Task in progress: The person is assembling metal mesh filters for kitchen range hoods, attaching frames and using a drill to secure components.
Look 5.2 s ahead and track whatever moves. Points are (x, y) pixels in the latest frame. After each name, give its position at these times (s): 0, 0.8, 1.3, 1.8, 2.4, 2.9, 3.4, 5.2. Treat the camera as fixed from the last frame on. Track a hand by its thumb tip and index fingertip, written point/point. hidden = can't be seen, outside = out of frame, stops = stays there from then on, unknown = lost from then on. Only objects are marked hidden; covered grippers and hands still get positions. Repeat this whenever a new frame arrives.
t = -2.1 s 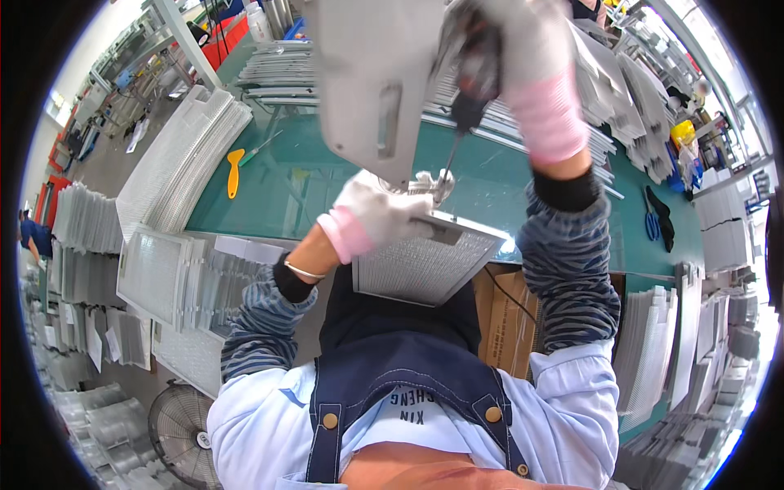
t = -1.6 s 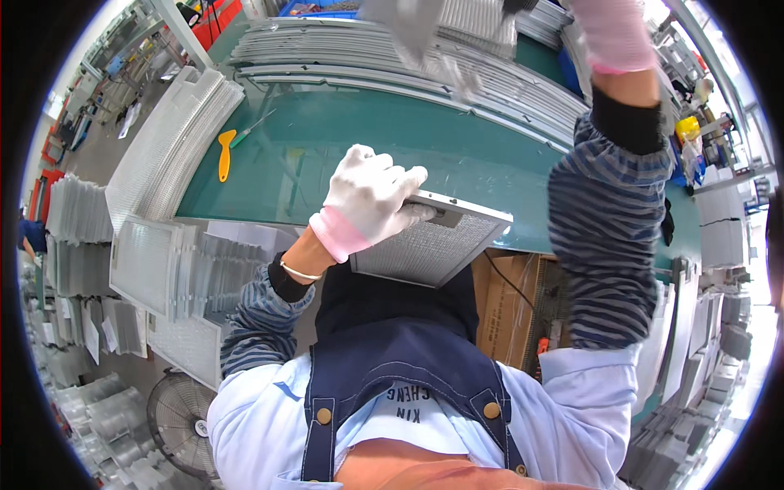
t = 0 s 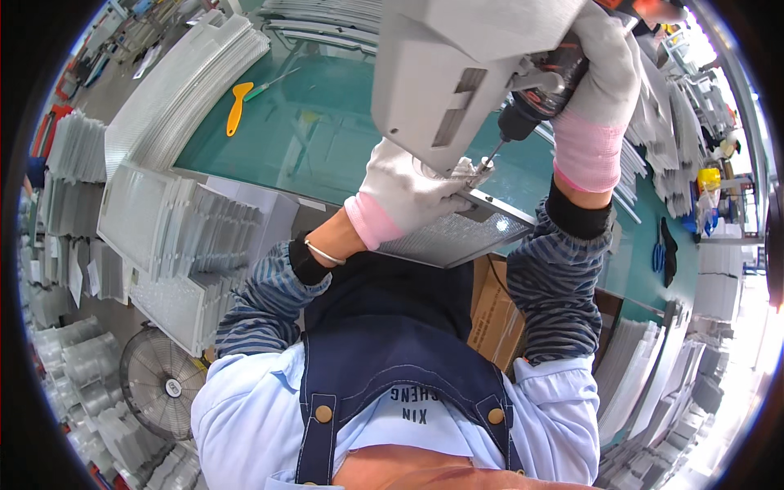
grey screw feeder attachment: (451, 67) (477, 80) (422, 36) (356, 55) (356, 55) (356, 55) (356, 55) (356, 84)
black and orange drill with long bit: (551, 80) (629, 5) (640, 36) (649, 1) hidden hidden hidden hidden
framed metal mesh filter: (451, 233) (451, 236) (451, 233) (449, 230) (443, 218) stops
left hand: (456, 205)/(469, 177) (459, 207)/(460, 172) (451, 204)/(444, 179) (458, 200)/(461, 161) (397, 97)/(402, 85) (315, 31)/(302, 51) (337, 17)/(326, 42) (331, 61)/(328, 76)
right hand: outside (606, 59)/(570, 20) unknown

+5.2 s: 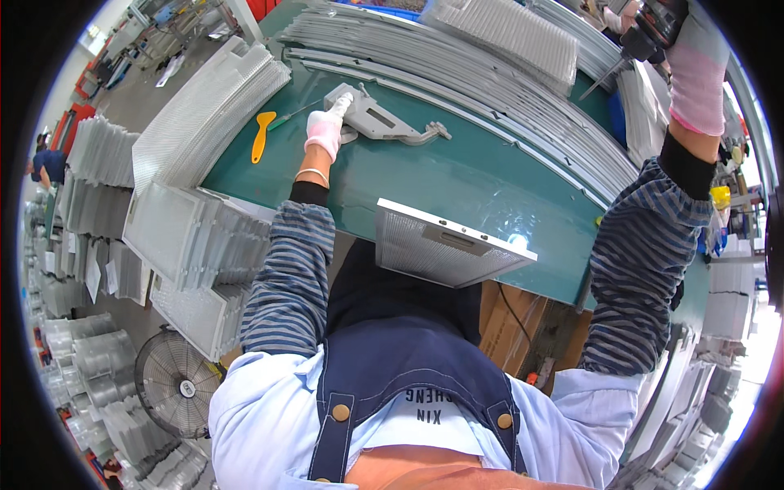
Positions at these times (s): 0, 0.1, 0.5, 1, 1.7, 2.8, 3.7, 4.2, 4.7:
grey screw feeder attachment: (371, 119) (368, 117) (386, 90) (428, 27) outside outside outside hidden hidden
black and orange drill with long bit: hidden (656, 19) (656, 17) (643, 2) (644, 0) outside outside outside hidden
left hand: (349, 95)/(346, 107) (345, 98)/(339, 100) (367, 80)/(360, 63) outside unknown

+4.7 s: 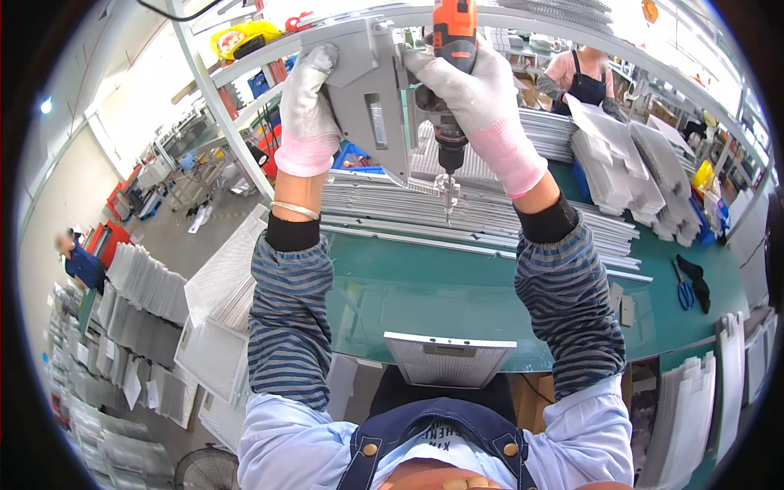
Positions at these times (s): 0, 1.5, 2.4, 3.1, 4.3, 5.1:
grey screw feeder attachment: (368, 98) (386, 130) (397, 148) (405, 141) (396, 133) (392, 105)
black and orange drill with long bit: (453, 73) (459, 89) (460, 119) (464, 106) (459, 106) (460, 75)
left hand: (322, 49)/(357, 34) (352, 84)/(377, 79) (364, 86)/(396, 74) (383, 102)/(385, 93) (369, 67)/(396, 63) (368, 62)/(369, 54)
right hand: (407, 59)/(421, 55) (425, 87)/(442, 47) (438, 68)/(446, 43) (442, 52)/(455, 50) (441, 50)/(450, 46) (435, 85)/(477, 5)

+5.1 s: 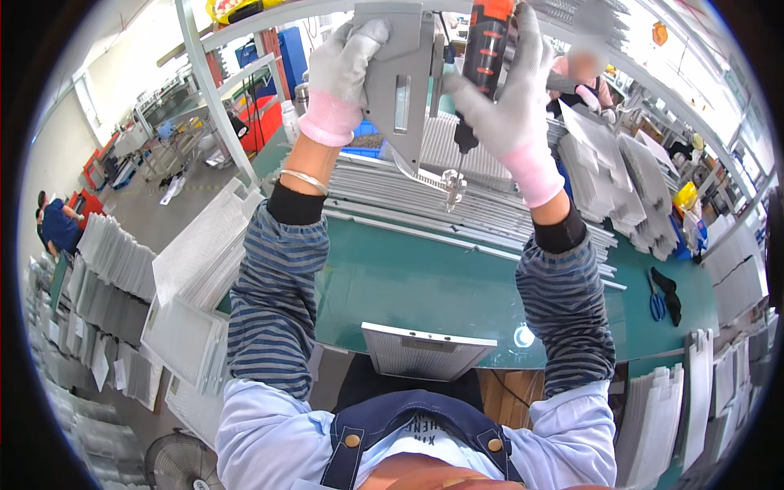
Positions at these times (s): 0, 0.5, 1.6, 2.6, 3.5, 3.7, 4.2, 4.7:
grey screw feeder attachment: (399, 83) (407, 83) (411, 107) (404, 107) (402, 104) (408, 107) (413, 107) (413, 117)
black and orange drill with long bit: (483, 64) (500, 45) (488, 79) (485, 60) (478, 75) (486, 75) (486, 65) (492, 60)
left hand: (384, 35)/(383, 27) (404, 45)/(397, 30) (395, 78)/(400, 53) (396, 55)/(389, 48) (379, 67)/(388, 56) (387, 53)/(393, 49) (399, 59)/(397, 52) (437, 63)/(414, 19)
right hand: (454, 70)/outside (447, 112)/(457, 7) (449, 114)/(457, 34) (530, 76)/(539, 39) (472, 171)/(462, 152) (509, 107)/(518, 79) (443, 94)/(450, 23) (455, 110)/(457, 38)

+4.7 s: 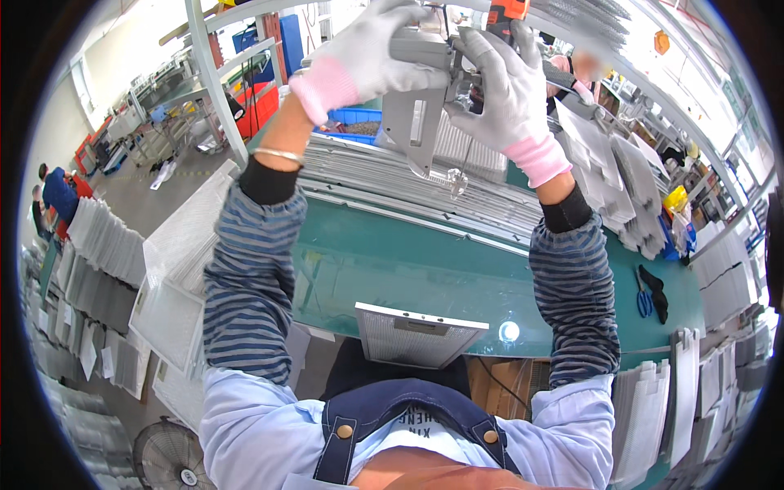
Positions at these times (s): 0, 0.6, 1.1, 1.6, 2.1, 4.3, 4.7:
grey screw feeder attachment: (414, 100) (414, 107) (400, 111) (407, 116) (414, 112) (429, 186) (429, 186)
black and orange drill with long bit: (492, 51) (486, 68) (478, 72) (482, 84) (484, 99) (489, 120) hidden
framed metal mesh filter: (416, 337) (416, 337) (416, 337) (416, 337) (416, 337) (431, 341) (433, 339)
left hand: (440, 50)/(420, 9) (456, 91)/(469, 60) (442, 79)/(433, 61) (435, 130)/(428, 107) (409, 94)/(415, 92) (422, 307)/(419, 307) (408, 304)/(411, 293)
right hand: (453, 97)/(461, 28) (435, 90)/(474, 33) (471, 75)/outside (486, 6)/(481, 9) (478, 34)/(482, 51) (496, 42)/(524, 57) unknown

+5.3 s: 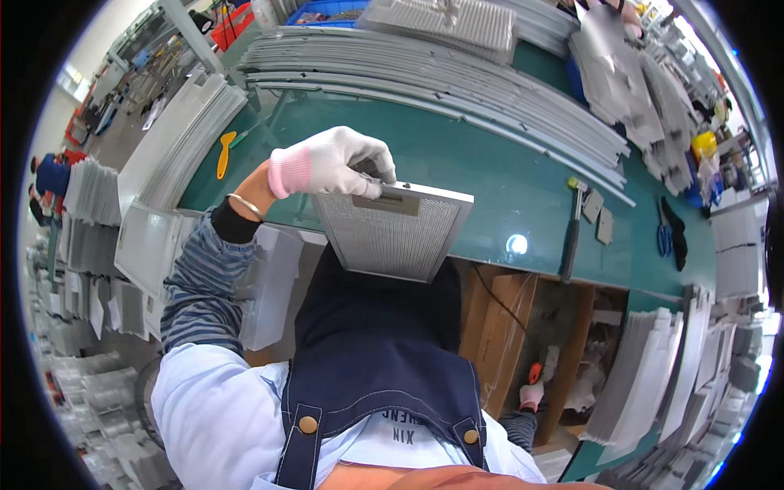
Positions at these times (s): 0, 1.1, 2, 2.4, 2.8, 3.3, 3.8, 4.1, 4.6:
orange corded electric screwdriver: (534, 377) (217, 77) (199, 82) (208, 68) (228, 67) (320, 33) (318, 22) (318, 21) (282, 23)
left hand: (379, 194)/(391, 183) (396, 195)/(409, 185) (392, 200)/(405, 189) (393, 199)/(402, 190) (397, 200)/(403, 190) (405, 191)/(405, 185) (401, 183)/(403, 182) (390, 170)/(399, 159) (383, 183)/(386, 172)
right hand: (527, 388)/(533, 382) (456, 40)/(429, 40) (560, 59)/(429, 38) (569, 76)/(436, 55) (598, 113)/(459, 60) (528, 39)/(429, 38) (562, 58)/(446, 52) (555, 43)/(437, 35) (532, 15)/(408, 15)

